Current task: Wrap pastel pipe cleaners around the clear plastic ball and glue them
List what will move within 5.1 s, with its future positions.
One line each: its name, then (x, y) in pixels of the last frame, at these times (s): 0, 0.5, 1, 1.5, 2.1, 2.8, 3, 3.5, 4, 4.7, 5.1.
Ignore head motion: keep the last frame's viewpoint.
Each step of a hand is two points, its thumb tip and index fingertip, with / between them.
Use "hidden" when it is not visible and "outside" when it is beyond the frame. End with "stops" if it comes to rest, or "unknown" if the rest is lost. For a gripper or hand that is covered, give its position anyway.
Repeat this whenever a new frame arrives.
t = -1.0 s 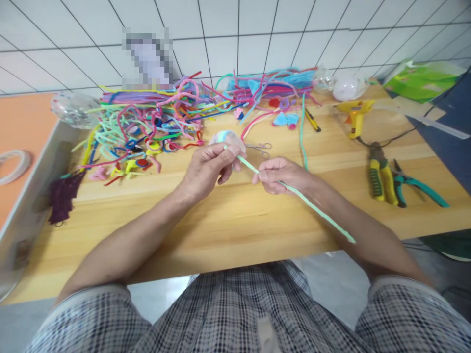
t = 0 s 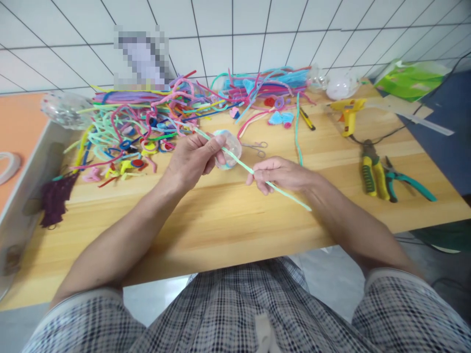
mint green pipe cleaner: (248, 170) (241, 168) (243, 170) (239, 169) (238, 175) (244, 177) (283, 132) (301, 129) (296, 127) (296, 132) (312, 125)
left hand: (231, 133)/(223, 161) (223, 130)/(215, 156) (219, 124)/(212, 149) (222, 128)/(207, 150) (225, 130)/(206, 154) (218, 123)/(214, 139) (209, 113)/(212, 131) (203, 124)/(205, 132) (188, 118)/(187, 127) (184, 130)/(183, 138) (242, 123)/(238, 139)
right hand: (250, 177)/(247, 186) (250, 176)/(244, 188) (248, 184)/(252, 187) (249, 183)/(260, 186) (250, 196)/(265, 198) (258, 202)/(272, 200) (278, 148)/(291, 154) (298, 135)/(304, 139) (308, 125)/(310, 128) (301, 129)/(301, 133) (319, 105)/(318, 108)

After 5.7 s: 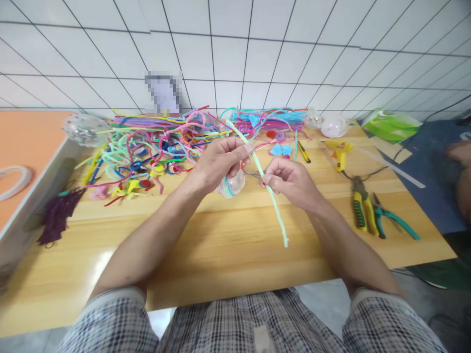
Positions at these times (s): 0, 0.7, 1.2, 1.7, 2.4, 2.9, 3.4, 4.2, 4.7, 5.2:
mint green pipe cleaner: (263, 177) (268, 184) (264, 184) (263, 186) (301, 161) (284, 171) stops
left hand: (267, 148)/(245, 160) (245, 158)/(240, 161) (244, 149)/(235, 152) (245, 148)/(238, 152) (227, 117)/(232, 134) (208, 108)/(215, 123) (200, 132)/(201, 148) (130, 145)/(129, 145) (106, 126)/(102, 127) (132, 142)/(131, 144)
right hand: (256, 179)/(268, 181) (265, 186)/(270, 187) (261, 187)/(269, 187) (261, 192)/(270, 191) (302, 154)/(303, 157) (295, 156)/(299, 163) (300, 156)/(299, 154) (294, 151)/(296, 150) (182, 113)/(184, 110) (117, 101)/(128, 111)

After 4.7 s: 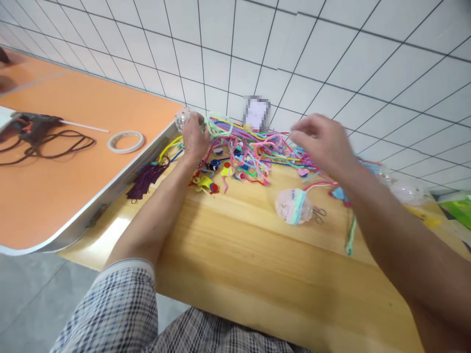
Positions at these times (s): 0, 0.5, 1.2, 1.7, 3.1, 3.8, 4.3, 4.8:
mint green pipe cleaner: (217, 128) (231, 129) (317, 182) (337, 195) (309, 229) (307, 226) (309, 218) (334, 243)
left hand: (206, 123)/(204, 123) (213, 140)/(210, 141) (340, 177)/(309, 180) (356, 214)/(324, 207) (286, 244)/(262, 243) (287, 248)/(264, 244) (287, 240)/(268, 242) (323, 264)/(295, 262)
right hand: (289, 137)/(289, 135) (235, 111)/(239, 120) (329, 166)/(319, 173) (343, 184)/(335, 191) (327, 227)/(319, 229) (336, 224)/(334, 224) (339, 221)/(344, 221) (347, 244)/(314, 243)

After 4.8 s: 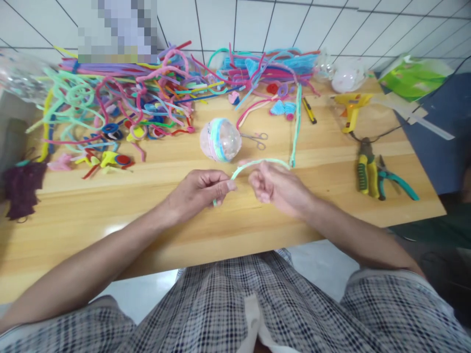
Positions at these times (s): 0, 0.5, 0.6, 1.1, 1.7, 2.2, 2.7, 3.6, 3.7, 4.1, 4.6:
mint green pipe cleaner: (254, 163) (269, 141) (270, 142) (274, 135) (277, 134) (279, 137) (279, 134) (261, 144) (268, 139) (264, 142) (260, 149)
left hand: (244, 188)/(227, 198) (260, 204)/(255, 197) (263, 207)/(257, 202) (263, 207)/(259, 204) (268, 190)/(261, 199) (253, 184)/(249, 195) (268, 199)/(258, 205) (254, 209)/(245, 213) (254, 205)/(245, 211) (252, 213)/(245, 211) (257, 188)/(248, 203)
right hand: (256, 157)/(242, 171) (269, 109)/(262, 144) (267, 112)/(263, 146) (255, 127)/(261, 154) (265, 124)/(260, 151) (257, 132)/(258, 157) (260, 130)/(259, 154) (244, 140)/(258, 163) (250, 134)/(261, 158) (247, 139)/(259, 163) (249, 143)/(251, 167)

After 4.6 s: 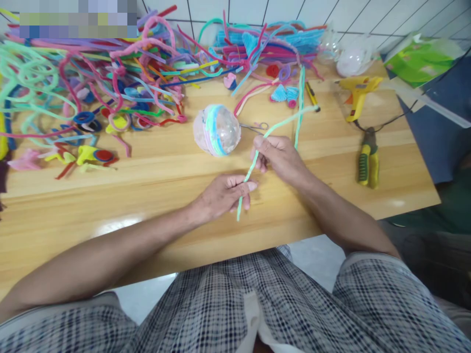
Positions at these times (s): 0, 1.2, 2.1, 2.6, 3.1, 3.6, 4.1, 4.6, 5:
mint green pipe cleaner: (262, 140) (276, 143) (284, 145) (304, 123) (299, 123) stops
mint green pipe cleaner: hidden hidden hidden hidden hidden hidden (12, 43) (20, 35) (53, 36)
left hand: (260, 184)/(250, 200) (255, 194)/(234, 207) (260, 202)/(254, 215) (262, 202)/(266, 200) (253, 197)/(268, 190) (38, 65)/(31, 61) outside (24, 44)/outside (14, 47)/(27, 56)
right hand: (251, 134)/(251, 161) (274, 97)/(279, 131) (286, 97)/(292, 123) (315, 58)/(314, 72) unknown

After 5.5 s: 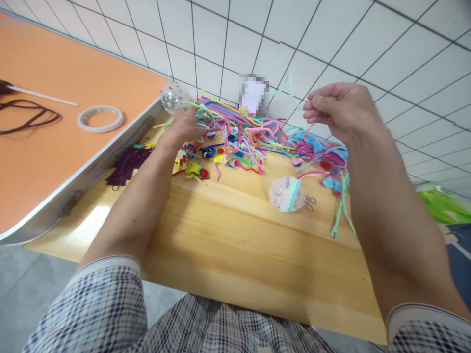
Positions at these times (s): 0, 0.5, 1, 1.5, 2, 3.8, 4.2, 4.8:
mint green pipe cleaner: (290, 94) (287, 145) (297, 183) (312, 212) (313, 206) (333, 218) (333, 218) (338, 212)
left hand: (208, 132)/(200, 116) (272, 144)/(284, 129) (326, 184)/(298, 181) (346, 230)/(305, 222) (306, 217)/(288, 222) (301, 250)/(293, 244) (305, 253)/(309, 252) (305, 250)/(299, 253)
right hand: (308, 104)/(310, 100) (303, 132)/(307, 135) (342, 162)/(330, 150) (336, 198)/(325, 192) (328, 188)/(323, 196) (368, 162)/(351, 173) unknown

